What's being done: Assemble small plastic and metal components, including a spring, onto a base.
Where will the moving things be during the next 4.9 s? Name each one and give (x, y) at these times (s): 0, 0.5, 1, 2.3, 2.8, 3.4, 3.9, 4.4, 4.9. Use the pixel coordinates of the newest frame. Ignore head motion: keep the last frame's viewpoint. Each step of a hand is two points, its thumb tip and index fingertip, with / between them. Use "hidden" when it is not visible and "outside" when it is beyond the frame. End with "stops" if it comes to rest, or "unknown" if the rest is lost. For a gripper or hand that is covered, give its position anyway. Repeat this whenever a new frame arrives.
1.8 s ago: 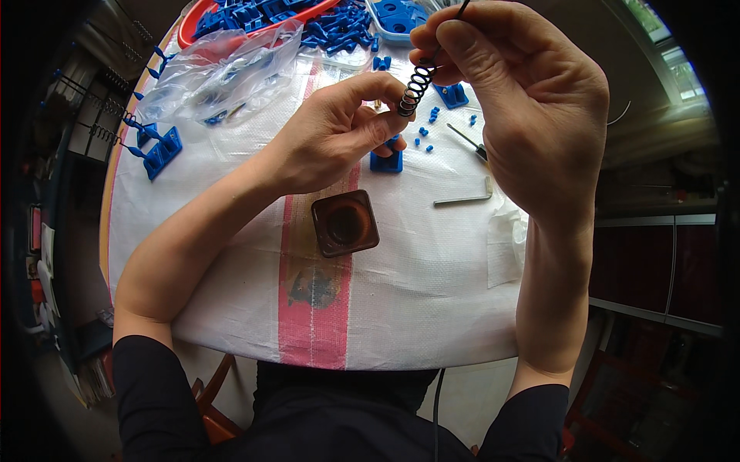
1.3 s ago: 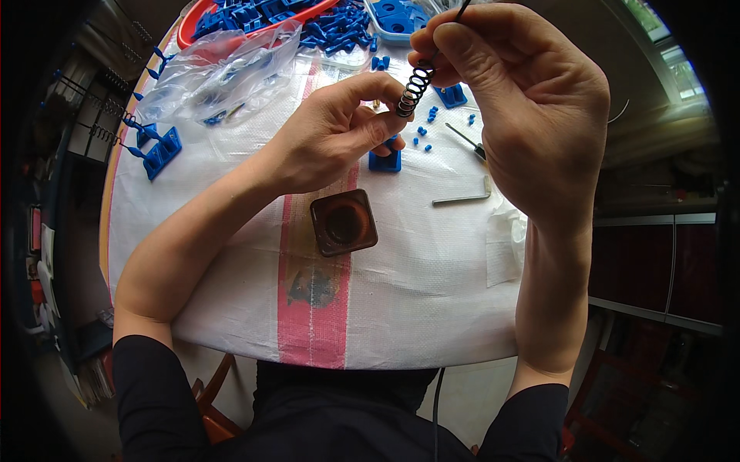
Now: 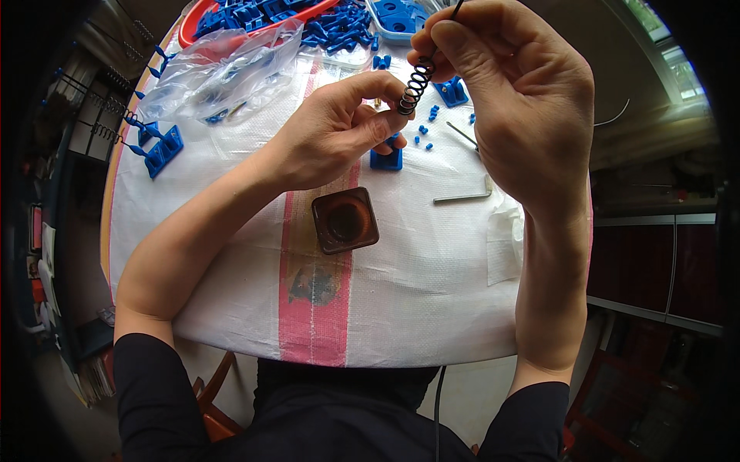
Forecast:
blue plastic base with black spring antenna: (406, 107) (404, 110) (400, 110) (400, 114) (400, 115) (399, 116) (399, 117) (396, 123) (400, 124)
left hand: (401, 121)/(412, 112) (401, 123)/(409, 117) (402, 123)/(409, 117) (397, 127)/(406, 119) (394, 129)/(400, 124) (391, 129)/(402, 120) (378, 137)/(398, 116) (381, 138)/(391, 122) (380, 139)/(388, 122)
right hand: (435, 31)/(434, 40) (423, 40)/(434, 47) (427, 33)/(435, 37) (424, 46)/(432, 53) (423, 44)/(429, 49) (424, 40)/(430, 45) (424, 40)/(428, 43) (425, 37)/(420, 37) (433, 38)/(434, 45)

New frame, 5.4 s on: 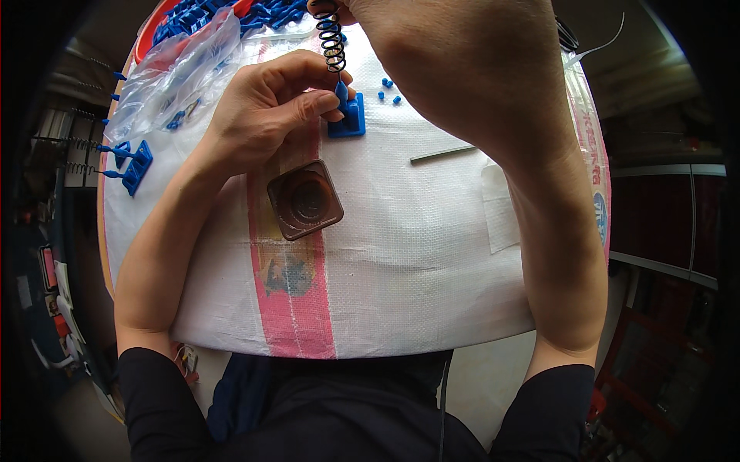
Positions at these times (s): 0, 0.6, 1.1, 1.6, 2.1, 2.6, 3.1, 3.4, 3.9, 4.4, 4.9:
blue plastic base with black spring antenna: (339, 76) (341, 75) (341, 74) (359, 71) (340, 68) (332, 63) (333, 68) (340, 73) (342, 71) (351, 82) (356, 84)
left hand: (338, 100)/(347, 84) (339, 98)/(348, 83) (339, 107)/(350, 76) (360, 111)/(366, 108) (337, 100)/(363, 115) (323, 89)/(358, 111) (318, 89)/(349, 108) (334, 96)/(345, 106) (343, 101)/(335, 105) (353, 110)/(333, 110) (348, 103)/(352, 105)
right hand: outside outside outside outside outside/(341, 6) outside/(331, 2) (352, 9)/(329, 8) (358, 46)/(340, 55) (351, 66)/(336, 73) (355, 83)/(341, 73) (361, 84)/(347, 74)

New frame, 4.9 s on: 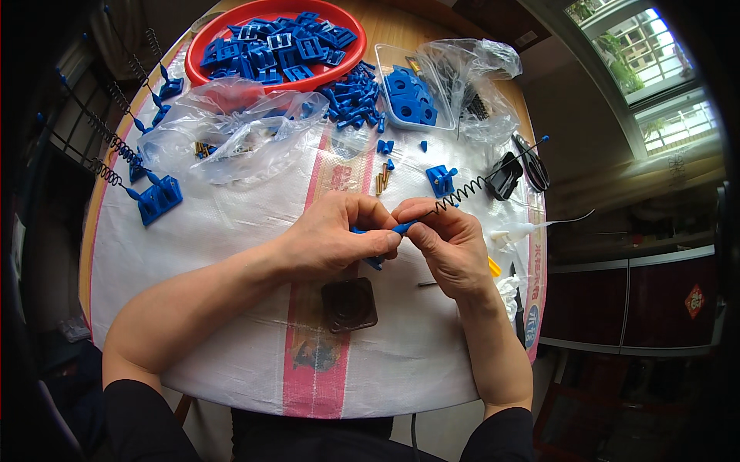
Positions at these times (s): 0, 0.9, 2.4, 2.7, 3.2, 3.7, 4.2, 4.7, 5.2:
blue plastic base with black spring antenna: (405, 226) (404, 224) (408, 225) (408, 225) (408, 224) (408, 223) (411, 219) (402, 199) (386, 190)
left hand: (398, 243)/(393, 238) (395, 240)/(393, 237) (395, 239)/(392, 235) (396, 239)/(393, 235) (396, 238)/(392, 235) (397, 237)/(393, 234) (396, 238)/(397, 234) (393, 210)/(408, 219) (380, 195)/(402, 219)
right hand: (408, 228)/(400, 216) (407, 228)/(400, 217) (411, 230)/(404, 214) (411, 230)/(404, 215) (411, 230)/(402, 215) (409, 232)/(402, 211) (408, 233)/(403, 208) (440, 208)/(427, 188) (469, 211)/(449, 218)

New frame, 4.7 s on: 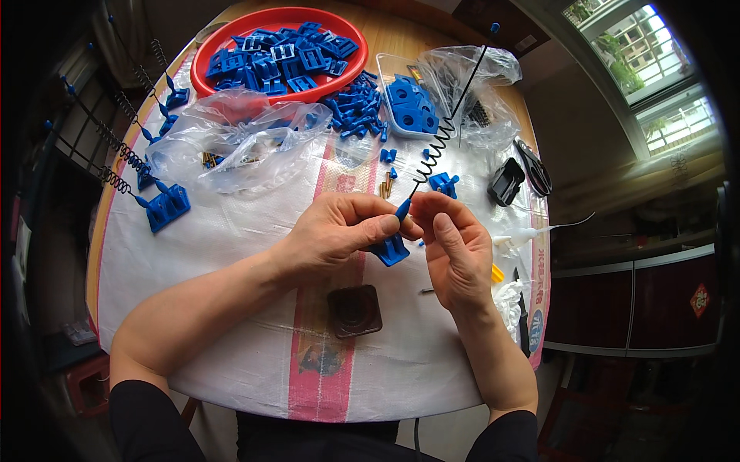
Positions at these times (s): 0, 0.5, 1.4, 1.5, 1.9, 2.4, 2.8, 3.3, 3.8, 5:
blue plastic base with black spring antenna: (405, 207) (389, 198) (394, 202) (397, 204) (398, 207) (392, 210) (392, 209) (400, 199) (402, 202) (407, 230)
left hand: (395, 218)/(410, 226) (383, 204)/(404, 227) (388, 211)/(407, 232) (390, 215)/(406, 233) (391, 222)/(399, 233) (396, 233)/(386, 231) (397, 232)/(390, 229) (393, 221)/(393, 213) (389, 220)/(397, 218) (397, 245)/(395, 247)
right hand: (442, 216)/(429, 196) (470, 218)/(450, 225) (450, 231)/(452, 231) (451, 231)/(452, 233) (453, 232)/(450, 239) (432, 237)/(429, 232) (380, 270)/(409, 242) (397, 251)/(408, 242) (399, 250)/(407, 241) (431, 222)/(425, 216)

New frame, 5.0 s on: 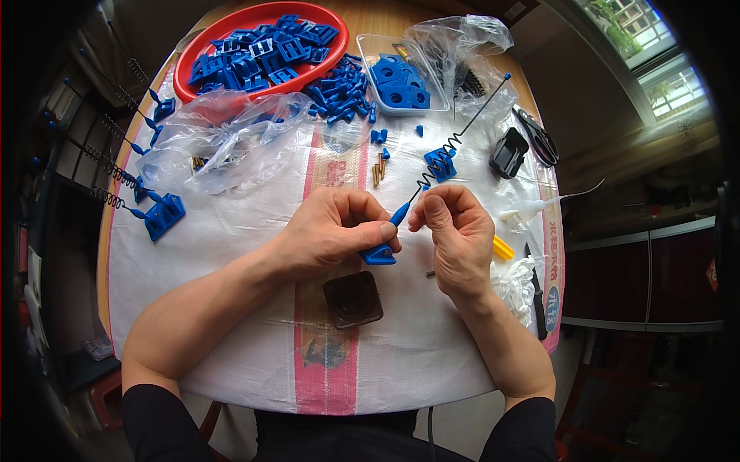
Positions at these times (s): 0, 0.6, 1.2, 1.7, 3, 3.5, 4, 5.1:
left hand: (393, 229)/(392, 230) (392, 234)/(388, 233) (393, 236)/(389, 235) (394, 235)/(390, 235) (390, 228)/(382, 216) (391, 228)/(386, 212) (387, 225)/(385, 212) (393, 229)/(399, 231)
right hand: (428, 201)/(422, 195) (424, 212)/(417, 187) (415, 213)/(427, 165) (411, 214)/(421, 168) (410, 216)/(427, 170) (416, 215)/(433, 171) (417, 219)/(434, 175) (418, 214)/(423, 170)

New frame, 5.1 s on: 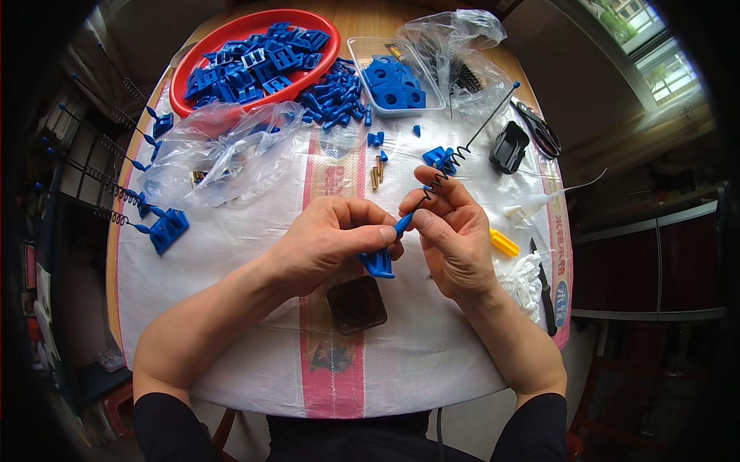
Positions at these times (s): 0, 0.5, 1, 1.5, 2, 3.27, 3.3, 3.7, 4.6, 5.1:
blue plastic base with black spring antenna: (406, 221) (404, 220) (398, 220) (397, 218) (394, 201) (328, 221) (330, 222) (332, 239) (328, 249) (328, 249)
left hand: (391, 232)/(398, 234) (393, 231)/(398, 236) (389, 231)/(393, 233) (389, 228)/(392, 227) (384, 217)/(391, 212) (333, 241)/(341, 230) (335, 244)/(342, 233) (297, 238)/(327, 213) (308, 239)/(329, 237) (313, 244)/(331, 241)
right hand: (417, 216)/(420, 170) (416, 216)/(418, 174) (407, 215)/(411, 179) (406, 215)/(409, 181) (417, 205)/(421, 166) (360, 279)/(351, 259) (361, 279)/(352, 261) (363, 286)/(357, 278) (363, 291)/(350, 283) (365, 290)/(350, 281)

